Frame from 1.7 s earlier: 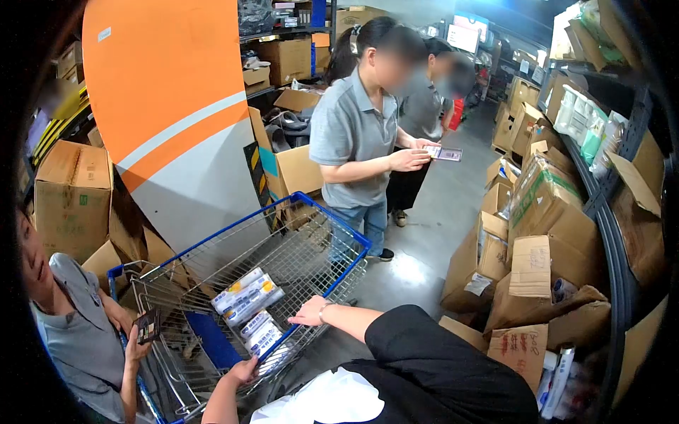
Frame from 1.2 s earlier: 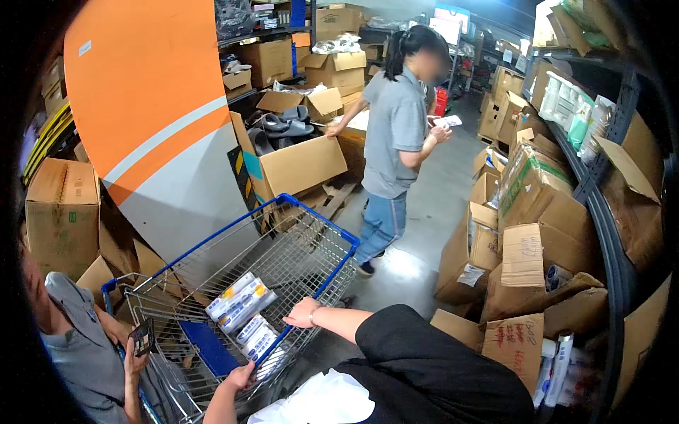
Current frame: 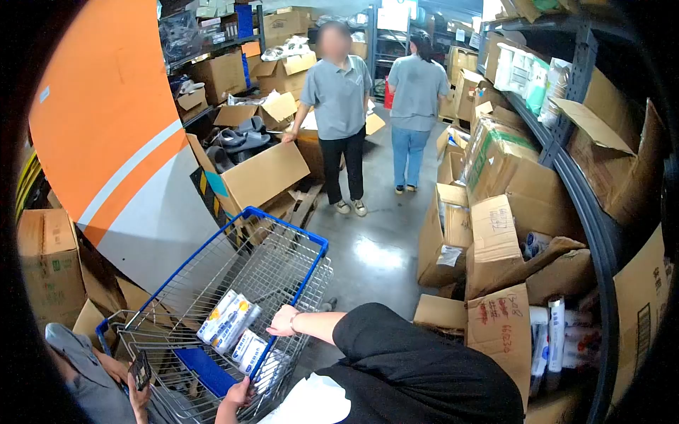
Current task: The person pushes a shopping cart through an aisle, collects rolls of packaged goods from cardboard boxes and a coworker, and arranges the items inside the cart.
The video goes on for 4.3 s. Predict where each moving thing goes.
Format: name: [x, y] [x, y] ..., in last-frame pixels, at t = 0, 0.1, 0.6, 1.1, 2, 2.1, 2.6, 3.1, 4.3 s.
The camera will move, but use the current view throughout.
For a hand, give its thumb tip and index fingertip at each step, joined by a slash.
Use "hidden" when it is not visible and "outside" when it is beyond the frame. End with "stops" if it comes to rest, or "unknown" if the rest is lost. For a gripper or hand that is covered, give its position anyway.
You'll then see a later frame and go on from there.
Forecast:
wire shopping cart with blue trim: [226, 316] [226, 316] [226, 316] [220, 322] [202, 337] [202, 341] [213, 345] stops
left hand: [245, 374]/[253, 387] [245, 373]/[252, 387] [245, 374]/[253, 384] [247, 372]/[252, 389] [244, 370]/[249, 376] [244, 369]/[249, 375] [235, 374]/[243, 385] [247, 375]/[236, 378] [268, 371]/[237, 368]
right hand: [268, 327]/[282, 327] [268, 327]/[282, 326] [269, 327]/[283, 326] [274, 329]/[286, 328] [273, 317]/[280, 317] [272, 319]/[279, 318] [269, 322]/[279, 315] [281, 336]/[276, 327] [266, 342]/[256, 337]

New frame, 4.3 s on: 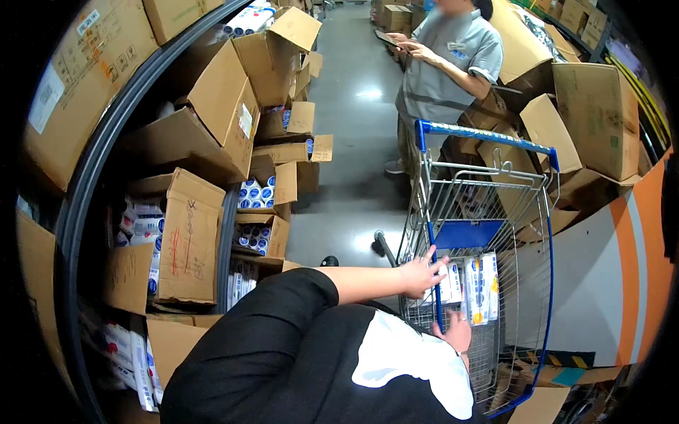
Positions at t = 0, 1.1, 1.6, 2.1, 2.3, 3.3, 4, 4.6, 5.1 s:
wire shopping cart with blue trim: [477, 276] [479, 278] [480, 280] [481, 277] [480, 276] [472, 270] [469, 275] [472, 243] [472, 243]
left hand: [419, 290]/[447, 270] [431, 311]/[439, 302] [425, 312]/[435, 302] [359, 287]/[360, 277] [317, 293]/[317, 287] [306, 367]/[304, 359] [312, 363]/[312, 359] [319, 326]/[320, 323] [289, 305]/[290, 304]
right hand: [438, 318]/[449, 314] [452, 318]/[430, 299] [448, 312]/[420, 300] [438, 299]/[439, 291] [436, 307]/[449, 288] [445, 311]/[449, 301] [450, 316]/[456, 306] [375, 312]/[374, 307] [382, 288]/[383, 287]

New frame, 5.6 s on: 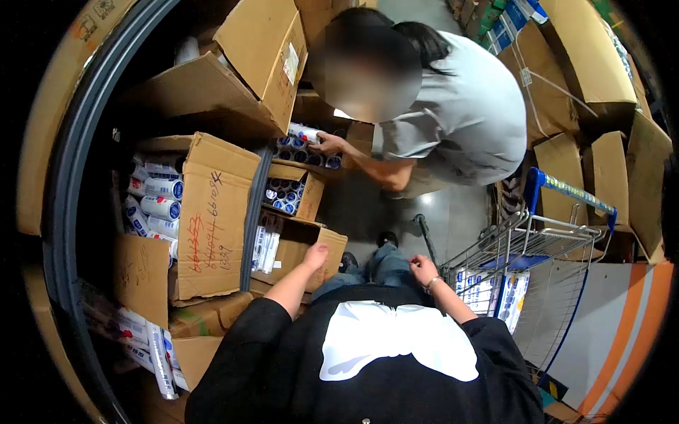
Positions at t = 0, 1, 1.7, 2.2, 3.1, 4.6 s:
white bag roll with red and blue dots: [306, 134] [346, 159] [366, 206] [372, 182] [341, 182] [339, 186]
large white bag roll with blue ends: hidden hidden hidden [313, 156] [290, 160] [319, 196]
left hand: [327, 249]/[328, 244] [332, 150]/[340, 141] [367, 223]/[347, 202] [317, 156]/[314, 151] [290, 171]/[270, 154] [307, 163]/[317, 163]
right hand: [411, 261]/[411, 258] [396, 241]/[395, 240] [365, 234]/[363, 201] [365, 198]/[366, 187] [337, 200]/[337, 183] [340, 187]/[333, 188]

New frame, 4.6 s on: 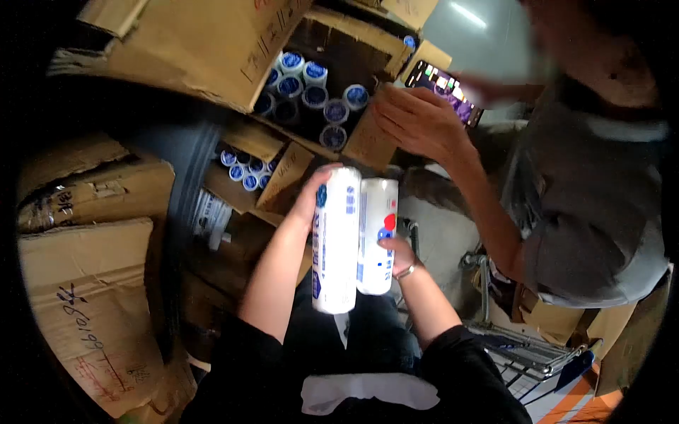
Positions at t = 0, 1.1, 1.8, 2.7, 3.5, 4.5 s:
white bag roll with red and blue dots: [378, 235] [381, 240] [379, 223] [384, 135] [465, 104] [382, 177]
large white bag roll with blue ends: [336, 240] [336, 251] [335, 257] [320, 260] [354, 168] [336, 186]
left hand: [327, 169]/[343, 166] [326, 175]/[342, 182] [311, 186]/[331, 190] [275, 186]/[313, 179] [307, 73]/[365, 71] [296, 106]/[336, 103]
right hand: [381, 239]/[360, 223] [382, 239]/[358, 232] [378, 222]/[373, 208] [376, 144]/[387, 118] [485, 69]/[432, 61] [416, 177]/[407, 165]

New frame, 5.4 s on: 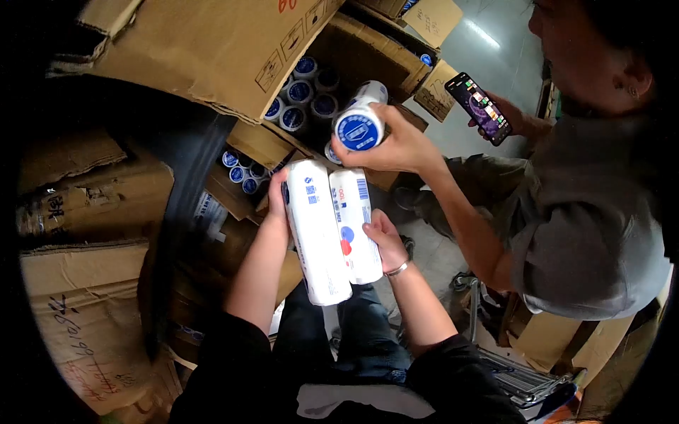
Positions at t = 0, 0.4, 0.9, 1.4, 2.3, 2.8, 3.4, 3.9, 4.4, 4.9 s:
white bag roll with red and blue dots: [356, 226] [358, 235] [360, 189] [364, 178] [383, 236] [383, 230] [388, 232] [386, 229] [558, 398] [400, 368]
large white bag roll with blue ends: [317, 232] [319, 233] [306, 225] [324, 111] [335, 120] [347, 105] [347, 105] [347, 105] hidden hidden
white bag roll with red and blue dots: [362, 119] [362, 119] [334, 214] [380, 193] [396, 256] [391, 257] [393, 269] [390, 260] outside [411, 366]
white bag roll with blue lettering: hidden hidden hidden hidden hidden hidden [304, 105] [282, 239] [505, 335] [502, 400]
left hand: [279, 165]/[308, 164] [276, 168]/[310, 158] [287, 156]/[301, 155] [321, 119]/[279, 93] [338, 137]/[330, 107] [280, 100]/[275, 94] [285, 109]/[271, 93] [295, 249]/[286, 237] [470, 384]/[507, 325] outside/[496, 397]
right hand: [364, 221]/[377, 226] [369, 229]/[372, 232] [377, 197]/[352, 185] [398, 179]/[365, 179] [413, 250]/[388, 244] [406, 253]/[389, 239] [407, 255]/[389, 242] [405, 259]/[390, 240] [539, 423]/[542, 404] [396, 381]/[406, 367]

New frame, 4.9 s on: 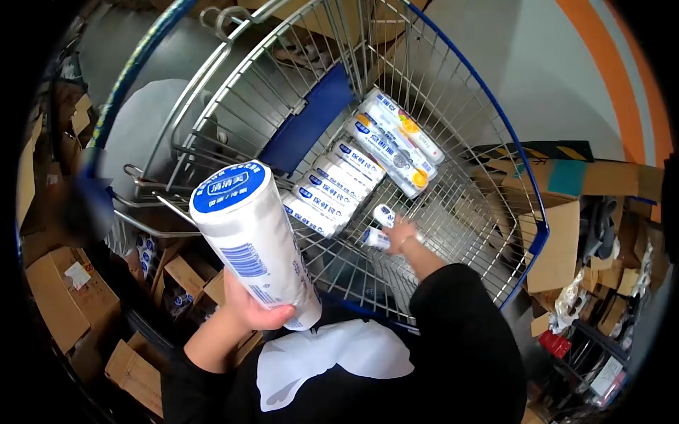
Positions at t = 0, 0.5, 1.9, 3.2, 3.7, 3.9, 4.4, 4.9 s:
white bag roll with red and blue dots: [378, 240] [370, 243] hidden hidden hidden hidden hidden [432, 252]
white bag roll with red and blue dots: [390, 219] [373, 221] hidden hidden hidden hidden hidden [382, 229]
white bag roll with blue lettering: [258, 244] [282, 238] hidden hidden hidden hidden hidden [400, 221]
white bag roll with red and blue dots: hidden hidden [121, 283] [113, 271] [120, 281] [123, 303] [84, 332] [390, 183]
white bag roll with blue ends: hidden hidden hidden hidden [151, 300] [150, 319] [274, 245] [404, 201]
left hand: [289, 307]/[277, 238] [354, 281]/[335, 241] [177, 308]/[174, 304] [131, 286]/[113, 283] [133, 304]/[123, 294] [133, 331]/[126, 319] [125, 356]/[112, 309] [352, 263]/[327, 202]
right hand: [392, 251]/[387, 228] [370, 248]/[369, 229] [392, 147]/[395, 135] [152, 287]/[153, 277] [137, 295]/[134, 295] [149, 322]/[150, 322] [296, 307]/[293, 248] [413, 221]/[422, 204]

